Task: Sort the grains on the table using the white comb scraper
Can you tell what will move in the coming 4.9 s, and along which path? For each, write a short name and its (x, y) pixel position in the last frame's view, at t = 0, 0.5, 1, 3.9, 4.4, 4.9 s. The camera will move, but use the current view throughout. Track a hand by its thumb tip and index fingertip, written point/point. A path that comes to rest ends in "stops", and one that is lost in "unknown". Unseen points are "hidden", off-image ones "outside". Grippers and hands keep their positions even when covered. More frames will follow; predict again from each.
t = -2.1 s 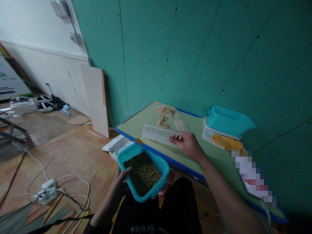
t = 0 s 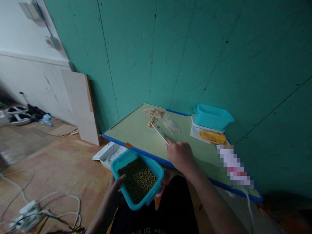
white comb scraper: (160, 135) (170, 125) (162, 117) (149, 125) stops
right hand: (169, 144)/(165, 140) (175, 132)/(174, 133) (166, 117)/(167, 116) (152, 126)/(156, 126) stops

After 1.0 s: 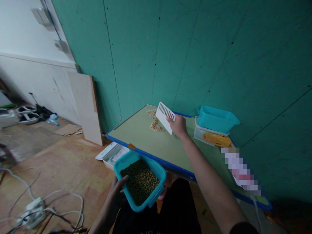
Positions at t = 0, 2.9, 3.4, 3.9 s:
white comb scraper: (165, 118) (152, 126) stops
right hand: (169, 118)/(170, 118) (155, 127)/(159, 127) stops

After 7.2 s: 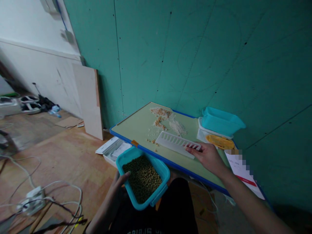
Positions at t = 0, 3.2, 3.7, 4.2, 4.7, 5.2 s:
white comb scraper: (177, 144) (163, 144) (178, 141) (176, 156) (193, 140) (192, 142)
right hand: (184, 147)/(184, 150) (170, 148)/(167, 148) (184, 143)/(182, 144) (187, 161)/(180, 159) (200, 145)/(197, 144) (200, 146)/(198, 147)

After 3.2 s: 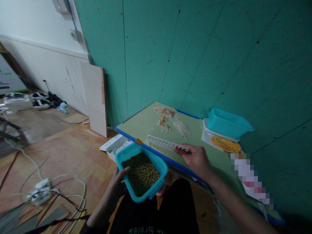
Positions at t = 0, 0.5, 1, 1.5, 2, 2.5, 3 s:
white comb scraper: (168, 144) (183, 141) (181, 157) (198, 141) (197, 143) (188, 146) (186, 150)
teal container of green and yellow beans: hidden (145, 174) (147, 176) (151, 180) (150, 179) (146, 177) (144, 175)
right hand: (175, 148)/(171, 148) (189, 144)/(187, 145) (192, 162)/(184, 160) (206, 147)/(202, 145) (206, 148)/(203, 149) (197, 149)/(191, 150) (193, 155)/(188, 153)

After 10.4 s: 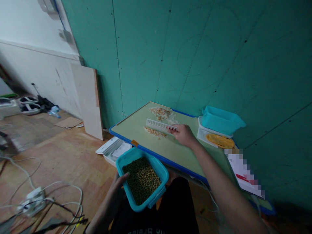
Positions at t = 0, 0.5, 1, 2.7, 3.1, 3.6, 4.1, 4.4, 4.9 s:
white comb scraper: (161, 127) (191, 146) (179, 141) (175, 145) (179, 151) (177, 152) (167, 145) (162, 142) (163, 149)
right hand: (170, 130)/(167, 129) (199, 155)/(195, 154) (188, 146)/(184, 148) (183, 150)/(180, 152) (188, 155)/(184, 157) (187, 157)/(182, 158) (176, 150)/(172, 151) (171, 145)/(168, 147) (174, 152)/(168, 153)

